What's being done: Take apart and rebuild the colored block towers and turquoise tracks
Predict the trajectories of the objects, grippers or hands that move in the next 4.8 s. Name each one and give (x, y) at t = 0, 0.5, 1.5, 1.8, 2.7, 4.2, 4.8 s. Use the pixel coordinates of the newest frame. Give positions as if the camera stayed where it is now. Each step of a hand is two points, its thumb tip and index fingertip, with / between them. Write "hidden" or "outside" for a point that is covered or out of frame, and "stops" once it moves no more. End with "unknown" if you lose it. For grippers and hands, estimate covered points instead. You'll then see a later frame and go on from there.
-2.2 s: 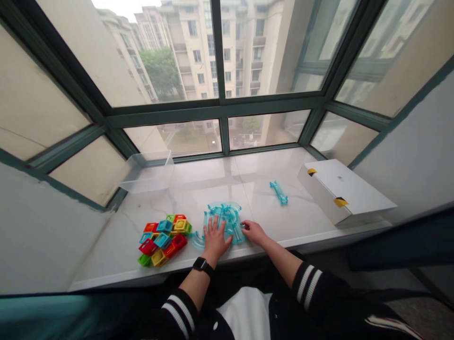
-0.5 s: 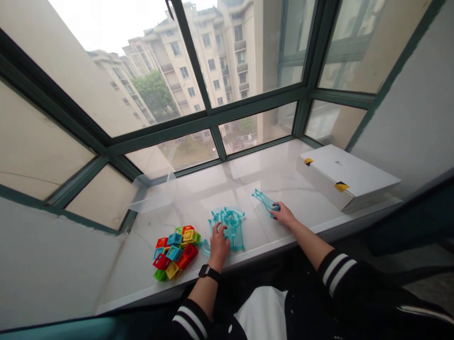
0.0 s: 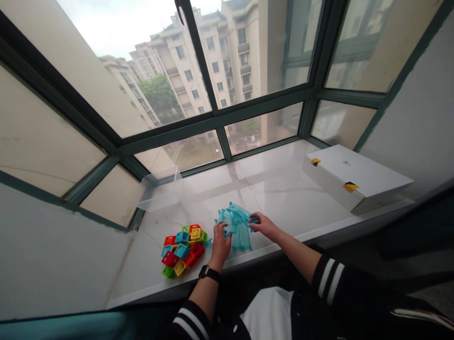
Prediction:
wavy turquoise track piece: (242, 214) (258, 232) (235, 216) (232, 218) (225, 218) hidden hidden
left hand: (229, 233)/(228, 226) (227, 231)/(225, 224) (229, 242)/(224, 228) (226, 244)/(221, 233) (237, 240)/(224, 225) (235, 244)/(226, 229) (225, 242)/(220, 232)
right hand: (246, 225)/(249, 218) (267, 242)/(267, 234) (241, 224)/(242, 218) (232, 234)/(239, 227) (235, 225)/(235, 214) (276, 225)/(273, 219) (274, 226)/(271, 220)

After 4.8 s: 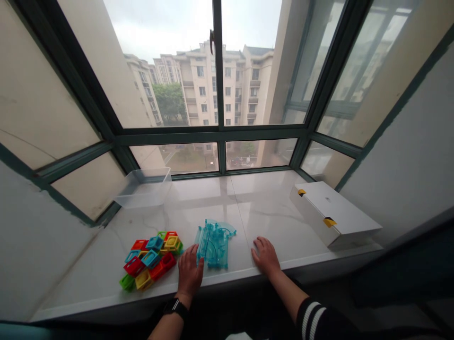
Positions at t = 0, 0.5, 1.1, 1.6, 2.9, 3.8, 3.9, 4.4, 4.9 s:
curved turquoise track piece: hidden hidden hidden hidden (236, 239) (228, 244) (229, 246) (235, 249) (258, 219)
left hand: (200, 258)/(198, 246) (195, 257)/(196, 247) (203, 255)/(199, 243) (206, 258)/(204, 247) (209, 266)/(204, 246) (223, 268)/(229, 238) (227, 268)/(232, 239) (226, 244)/(224, 234) (252, 241)/(249, 229)
right hand: (254, 249)/(252, 242) (254, 250)/(253, 243) (219, 230)/(219, 222) (216, 230)/(217, 228) (257, 240)/(257, 235) (238, 241)/(234, 231) (238, 245)/(233, 236) (246, 259)/(242, 252) (263, 233)/(261, 231)

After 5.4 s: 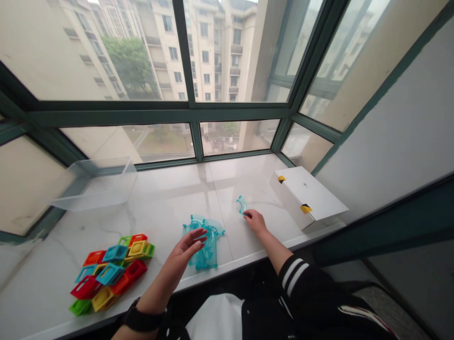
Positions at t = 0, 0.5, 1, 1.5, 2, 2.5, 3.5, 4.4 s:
wavy turquoise track piece: hidden hidden hidden hidden hidden (180, 240) (173, 244) (199, 229)
left hand: (200, 240)/(203, 230) (172, 248)/(174, 240) (174, 251)/(175, 244) (188, 266)/(189, 252) (188, 266)/(189, 255) (182, 261)/(183, 261) (164, 259)/(167, 268) (192, 255)/(195, 247)
right hand: (246, 217)/(243, 215) (245, 217)/(242, 216) (245, 223)/(242, 219) (218, 256)/(214, 241) (212, 253)/(207, 241) (208, 256)/(201, 243) (216, 249)/(210, 240) (201, 259)/(197, 251)

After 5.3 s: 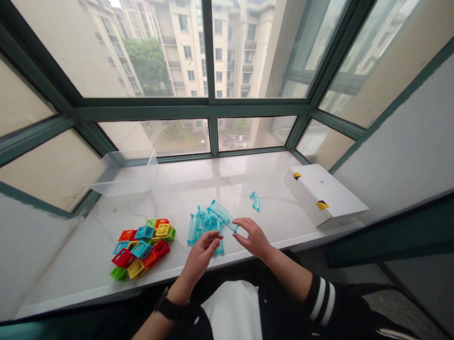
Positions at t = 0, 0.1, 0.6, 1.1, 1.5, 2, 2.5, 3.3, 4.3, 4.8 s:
wavy turquoise track piece: (223, 215) (235, 208) (272, 196) (268, 198) stops
left hand: (219, 239)/(220, 233) (212, 238)/(213, 233) (194, 241)/(193, 237) (196, 240)/(195, 238) (196, 240)/(196, 238) (197, 241)/(197, 239) (196, 244)/(195, 240) (197, 244)/(196, 241) (192, 244)/(191, 241) (192, 242)/(188, 239)
right hand: (235, 233)/(232, 223) (244, 226)/(242, 216) (273, 207)/(274, 205) (271, 208)/(271, 206) (272, 208)/(272, 207) (280, 212)/(279, 208) (275, 215)/(272, 208) (272, 215)/(270, 207) (273, 214)/(272, 207) (268, 223)/(265, 217)

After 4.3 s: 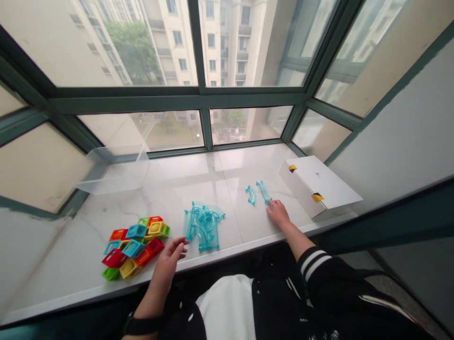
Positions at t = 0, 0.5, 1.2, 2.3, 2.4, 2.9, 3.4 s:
straight turquoise track piece: (189, 224) (189, 224) (188, 227) (180, 225) (186, 224) (211, 213) (224, 211)
left hand: (185, 242)/(185, 238) (186, 239)/(182, 236) (186, 236)/(185, 239) (174, 233)/(174, 234) (180, 234)/(180, 234) (215, 233)/(213, 224) (226, 233)/(225, 220)
right hand: (269, 208)/(267, 200) (264, 217)/(260, 211) (243, 228)/(237, 228) (239, 232)/(233, 232) (237, 232)/(232, 228) (218, 238)/(210, 228) (233, 228)/(228, 224)

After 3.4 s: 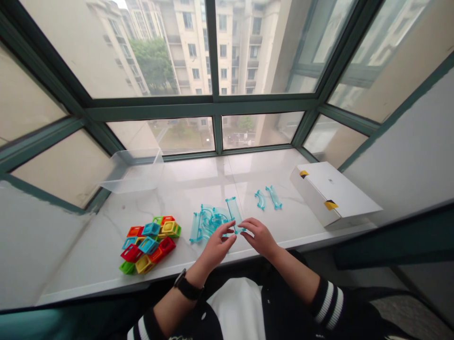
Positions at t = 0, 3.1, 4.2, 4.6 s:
straight turquoise track piece: (234, 213) (242, 200) stops
left hand: (236, 235)/(235, 223) (250, 219)/(240, 209) (252, 228)/(248, 216) (194, 239)/(193, 231)
right hand: (242, 231)/(237, 227) (250, 222)/(249, 207) (250, 219)/(250, 206) (253, 221)/(253, 213)

